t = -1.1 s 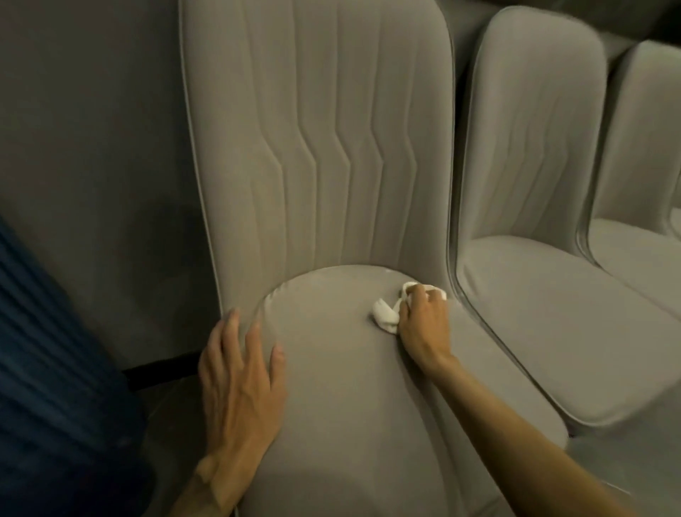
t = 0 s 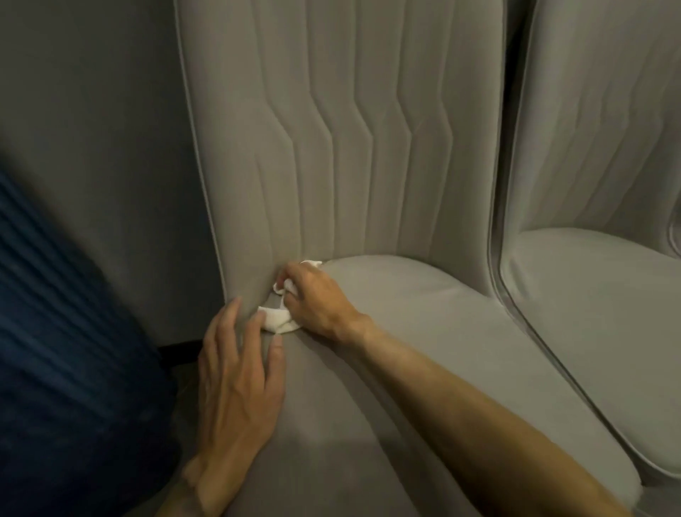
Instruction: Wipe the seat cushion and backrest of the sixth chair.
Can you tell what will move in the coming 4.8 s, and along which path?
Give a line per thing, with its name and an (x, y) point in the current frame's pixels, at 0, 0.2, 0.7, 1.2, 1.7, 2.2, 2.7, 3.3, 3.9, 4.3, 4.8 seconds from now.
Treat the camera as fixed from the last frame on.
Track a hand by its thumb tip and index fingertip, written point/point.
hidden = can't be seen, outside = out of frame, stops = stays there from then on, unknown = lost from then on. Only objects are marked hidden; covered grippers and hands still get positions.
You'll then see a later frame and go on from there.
white cleaning cloth: (285, 302) (309, 281) (248, 354) outside outside outside hidden hidden hidden outside outside
left hand: (272, 340)/(260, 318) (261, 341)/(250, 320) (224, 425)/(219, 380) outside outside/(224, 510) outside unknown
right hand: (294, 295)/(290, 288) (325, 273)/(326, 264) (248, 355)/(250, 347) outside outside (644, 515)/(649, 469) unknown

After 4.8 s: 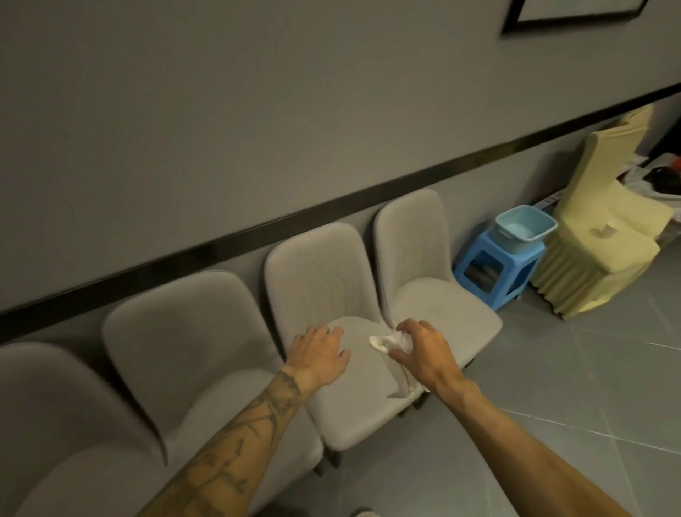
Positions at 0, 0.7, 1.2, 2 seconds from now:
white cleaning cloth: (395, 352) (570, 247) (594, 208) (542, 209)
left hand: (348, 349)/(339, 329) (529, 252)/(510, 244) (564, 204)/(547, 201) (533, 213)/(519, 213)
right hand: (389, 353)/(398, 330) (566, 246)/(565, 235) (593, 204)/(590, 196) (541, 208)/(536, 202)

